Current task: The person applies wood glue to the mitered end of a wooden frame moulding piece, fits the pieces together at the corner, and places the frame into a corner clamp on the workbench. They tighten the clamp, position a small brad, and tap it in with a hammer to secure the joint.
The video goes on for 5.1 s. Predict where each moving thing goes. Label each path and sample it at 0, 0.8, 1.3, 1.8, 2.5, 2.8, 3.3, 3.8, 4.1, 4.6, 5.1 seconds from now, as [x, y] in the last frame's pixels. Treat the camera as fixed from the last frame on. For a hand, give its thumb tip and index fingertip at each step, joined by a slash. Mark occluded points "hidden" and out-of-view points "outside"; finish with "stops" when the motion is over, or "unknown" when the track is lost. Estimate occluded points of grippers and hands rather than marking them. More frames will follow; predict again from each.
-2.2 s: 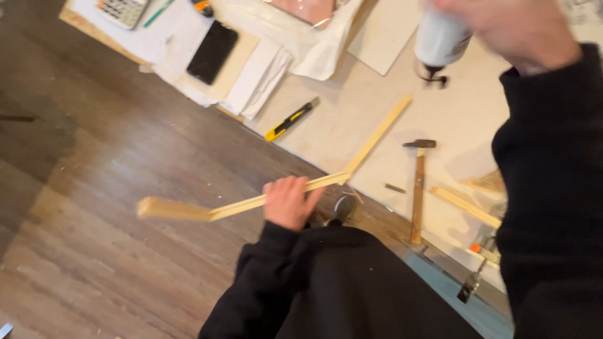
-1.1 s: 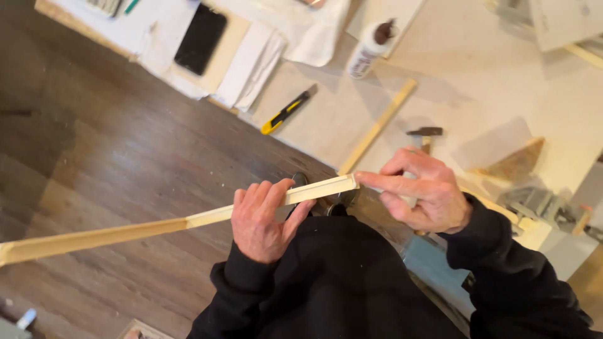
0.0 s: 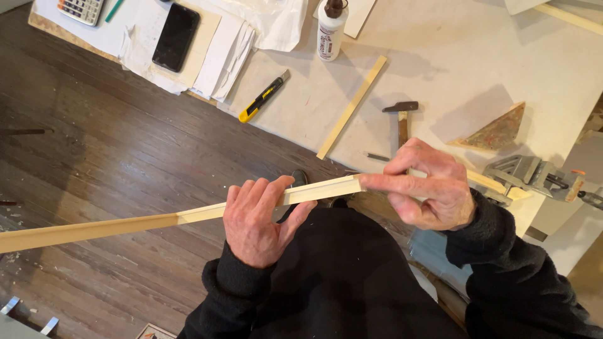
L-shaped wooden frame moulding: [151, 223] [147, 225] [146, 224] [146, 224] [147, 224] [149, 222] [148, 224] [147, 224] [147, 225] [210, 222] [239, 203]
left hand: [312, 198]/[289, 178] [315, 204]/[290, 182] [315, 203]/[291, 182] [316, 205]/[291, 184] [317, 205]/[292, 183] [318, 205]/[294, 183] [317, 203]/[292, 182] [314, 203]/[290, 182] [313, 204]/[288, 182] [212, 234]/[212, 230] [110, 225]/[154, 210]
right hand: [397, 187]/[368, 181] [401, 184]/[374, 175] [395, 188]/[367, 179] [397, 189]/[370, 180] [398, 190]/[369, 180] [399, 189]/[371, 178] [401, 192]/[369, 184] [406, 195]/[377, 185] [408, 197]/[378, 191] [357, 147]/[361, 112] [331, 137]/[347, 74]

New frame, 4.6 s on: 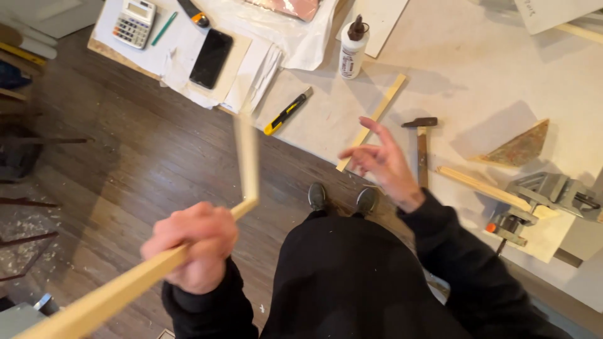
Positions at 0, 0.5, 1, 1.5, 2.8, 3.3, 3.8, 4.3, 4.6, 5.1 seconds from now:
L-shaped wooden frame moulding: [221, 218] [248, 205] [224, 178] [211, 200] [206, 210] [205, 211] [202, 213] [201, 214] [199, 213] [205, 214]
left hand: [223, 228]/[224, 227] [138, 221]/[173, 209] [365, 177]/[358, 135] [331, 190]/[359, 152] [334, 204]/[355, 165] [333, 205]/[355, 165] [331, 205]/[353, 164] [330, 203]/[350, 163] [330, 204]/[350, 163] [331, 207]/[353, 167]
right hand: [358, 154]/[361, 123] [331, 145]/[344, 88] [339, 150]/[351, 93] [404, 177]/[396, 156] [399, 181]/[385, 165] [397, 187]/[382, 173] [398, 194]/[384, 182] [396, 194]/[380, 181] [395, 193]/[380, 181] [399, 188]/[379, 173]

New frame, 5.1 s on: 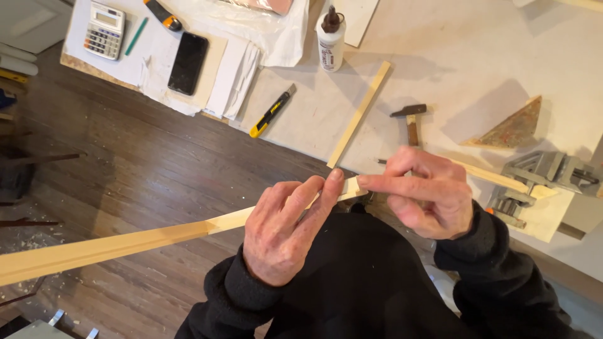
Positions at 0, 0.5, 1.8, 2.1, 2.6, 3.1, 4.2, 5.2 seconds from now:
white glue bottle with brown nozzle: [330, 42] [330, 42] [330, 42] [330, 42] [330, 42] [348, 72] [429, 62] [402, 63]
L-shaped wooden frame moulding: [179, 233] [301, 150] [549, 109] [559, 96] stops
L-shaped wooden frame moulding: [356, 120] [356, 120] [351, 109] [268, 168] [180, 215] [129, 270] [144, 257] [139, 247]
left hand: [319, 211]/[337, 169] [407, 206]/[452, 204] [346, 126]/[347, 106] [318, 144]/[327, 127] [308, 170]/[290, 155] [256, 194]/[237, 177] [290, 194]/[267, 173] [298, 192]/[273, 167]
right hand: [391, 186]/[368, 172] [405, 153]/[396, 110] [568, 139]/outside [574, 139]/[595, 121] [396, 95]/[346, 111] [381, 33]/[354, 33] [479, 51]/[440, 9] [427, 61]/[409, 21]

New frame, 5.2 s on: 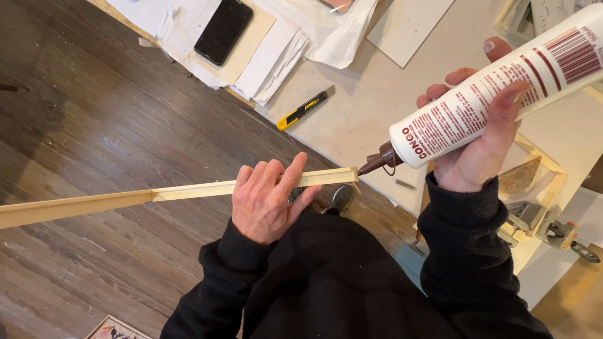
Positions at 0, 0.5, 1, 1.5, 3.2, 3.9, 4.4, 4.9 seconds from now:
white glue bottle with brown nozzle: [495, 94] [498, 90] [391, 62] [290, 51] [541, 20] [518, 26] [491, 33] hidden
L-shaped wooden frame moulding: [130, 199] [128, 199] [228, 166] [250, 165] [181, 206] [166, 206] [174, 202] [176, 206]
left hand: [318, 185]/[301, 153] [318, 186]/[303, 155] [355, 160]/[339, 152] [351, 175]/[347, 172] [319, 192]/[307, 181] [315, 182]/[301, 156] [341, 197]/[327, 163] [348, 209]/[334, 174]
right hand: [512, 100]/[489, 56] [504, 92]/[490, 55] [465, 53]/[427, 7] [343, 40]/[302, 12] [512, 47]/outside [439, 46]/[433, 28] [411, 201]/[396, 184] [422, 217]/[411, 204]

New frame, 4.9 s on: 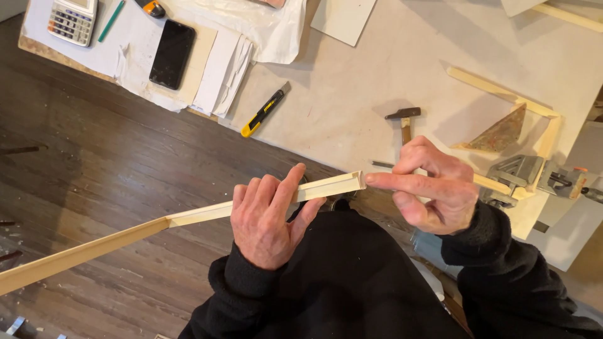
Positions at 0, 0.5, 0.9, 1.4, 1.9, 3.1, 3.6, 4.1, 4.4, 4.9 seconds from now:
L-shaped wooden frame moulding: [144, 231] [142, 232] [142, 233] [144, 230] [143, 232] [143, 233] [142, 232] [140, 232] [136, 231] [245, 228]
left hand: [321, 196]/[297, 165] [324, 199]/[301, 165] [325, 201]/[302, 166] [327, 201]/[304, 166] [327, 202]/[303, 168] [324, 200]/[300, 168] [325, 200]/[301, 167] [324, 202]/[300, 168] [318, 200]/[294, 164] [123, 282]/[175, 268]
right hand: [392, 187]/[376, 177] [392, 184]/[371, 175] [397, 185]/[375, 175] [393, 185]/[371, 176] [398, 185]/[379, 175] [409, 206]/[379, 196] [408, 193]/[373, 173] [409, 191]/[375, 175] [464, 157]/[424, 137] [335, 143]/[329, 108]

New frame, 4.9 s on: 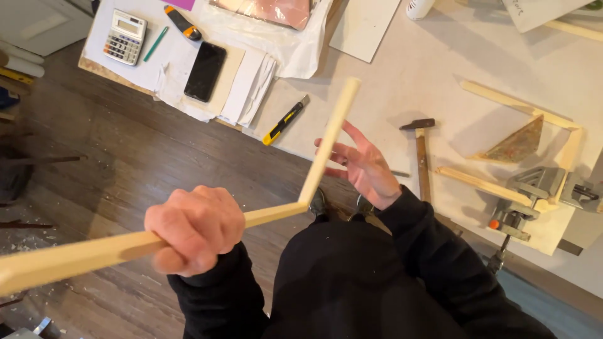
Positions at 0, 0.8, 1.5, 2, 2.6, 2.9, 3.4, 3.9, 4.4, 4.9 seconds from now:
L-shaped wooden frame moulding: [264, 216] [240, 169] [211, 197] [209, 198] stops
left hand: [160, 255]/[202, 250] [368, 154]/[371, 115] [336, 186]/[352, 156] [333, 187]/[349, 157] [333, 190]/[348, 159] stops
right hand: [347, 146]/[342, 117] [354, 137]/[356, 112] [398, 186]/[385, 173] [396, 186]/[384, 172] [404, 191]/[389, 176] [403, 183]/[390, 165] [408, 189]/[393, 176] [401, 199]/[384, 186] [403, 199]/[387, 184] [401, 191]/[386, 175]

